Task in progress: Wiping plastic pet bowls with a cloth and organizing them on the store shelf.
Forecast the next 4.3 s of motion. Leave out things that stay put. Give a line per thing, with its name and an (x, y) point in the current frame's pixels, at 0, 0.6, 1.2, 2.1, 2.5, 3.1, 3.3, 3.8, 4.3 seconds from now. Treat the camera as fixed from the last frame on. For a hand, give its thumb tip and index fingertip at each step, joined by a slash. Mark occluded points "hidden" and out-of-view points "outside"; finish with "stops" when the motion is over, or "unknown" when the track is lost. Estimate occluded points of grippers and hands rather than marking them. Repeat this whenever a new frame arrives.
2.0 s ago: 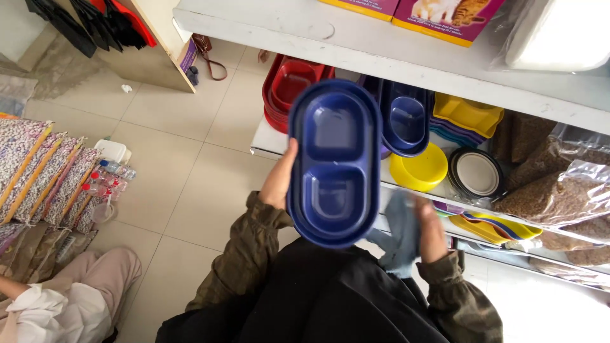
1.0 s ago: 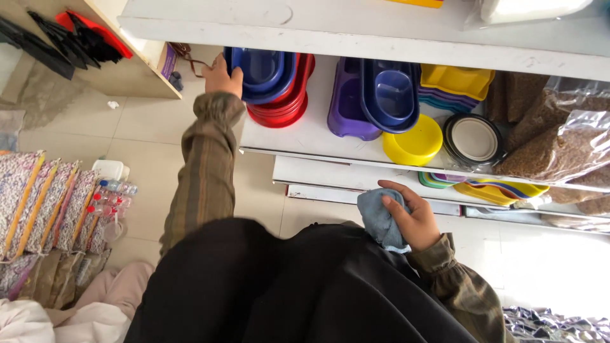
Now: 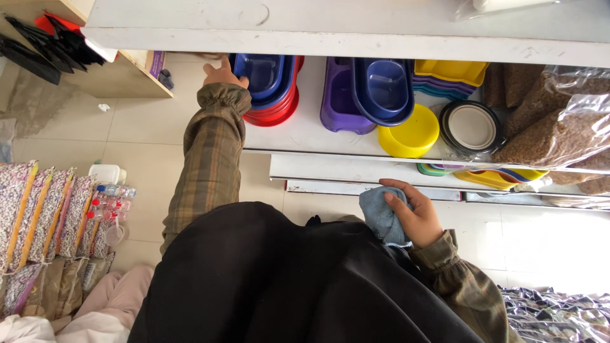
navy blue double pet bowl: (384, 81) (383, 85) (379, 96) (381, 155) (385, 148) (387, 162) (396, 154) (407, 167) (407, 162)
light blue cloth: (383, 214) (389, 216) (406, 210) (398, 150) (435, 166) (418, 242) (488, 216) (396, 165) (413, 168)
left hand: (241, 80)/(222, 59) (363, 89)/(340, 89) (336, 126)/(338, 117) (318, 201)/(334, 175) (313, 193)/(325, 174) (308, 185)/(319, 177) (317, 192)/(326, 174) (338, 205)/(350, 179) (341, 201)/(353, 174)
right hand: (388, 197)/(380, 184) (395, 196)/(390, 182) (434, 192)/(443, 171) (398, 182)/(377, 163) (462, 177)/(455, 153) (456, 215)/(436, 211) (528, 208)/(517, 185) (388, 197)/(379, 168) (403, 167)/(410, 146)

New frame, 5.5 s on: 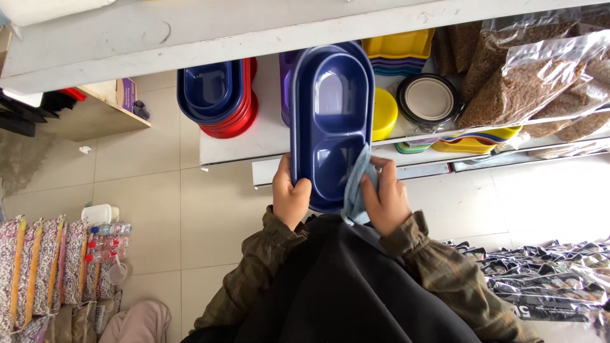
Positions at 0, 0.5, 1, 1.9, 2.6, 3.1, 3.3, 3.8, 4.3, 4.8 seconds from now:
navy blue double pet bowl: (334, 129) (334, 123) (354, 116) (324, 130) (332, 131) (355, 119) (345, 122) (343, 126) (334, 123) (325, 128)
light blue cloth: (358, 187) (349, 202) (338, 210) (447, 183) (348, 156) (362, 219) (378, 180) (337, 163) (331, 165) (435, 167)
left hand: (303, 181)/(307, 159) (307, 174)/(310, 153) (320, 172)/(324, 155) (278, 162)/(303, 155) (302, 162)/(312, 160) (314, 160)/(317, 156) (305, 155)/(315, 156) (294, 153)/(310, 159) (296, 153)/(306, 160) (283, 153)/(294, 162)
right hand: (364, 177)/(373, 159) (351, 201)/(363, 184) (339, 204)/(340, 188) (485, 161)/(483, 142) (343, 176)/(338, 159) (369, 217)/(359, 211) (385, 189)/(373, 169) (341, 198)/(325, 179) (347, 193)/(339, 168) (431, 160)/(467, 105)

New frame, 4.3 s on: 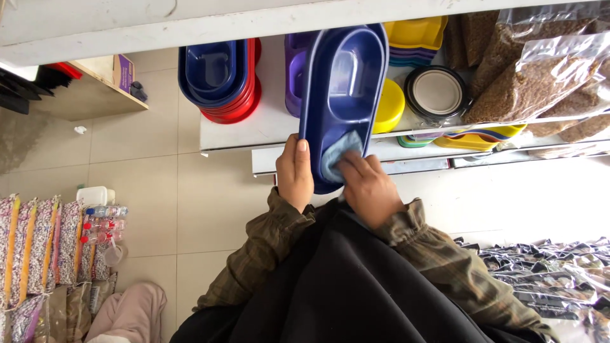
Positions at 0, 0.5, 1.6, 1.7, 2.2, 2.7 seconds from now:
navy blue double pet bowl: (344, 111) (334, 116) (366, 146) (352, 126) (388, 139) (352, 147)
light blue cloth: (338, 155) (446, 161) (396, 171) (404, 202) (424, 174) (379, 165)
left hand: (304, 141)/(312, 149) (289, 141)/(299, 150) (323, 164)/(327, 164) (308, 155)/(318, 148) (330, 159)/(333, 141) (329, 155)/(334, 124)
right hand: (353, 185)/(346, 158) (443, 155)/(485, 98) (401, 187)/(396, 164) (413, 193)/(406, 170) (390, 185)/(413, 150) (353, 203)/(349, 169)

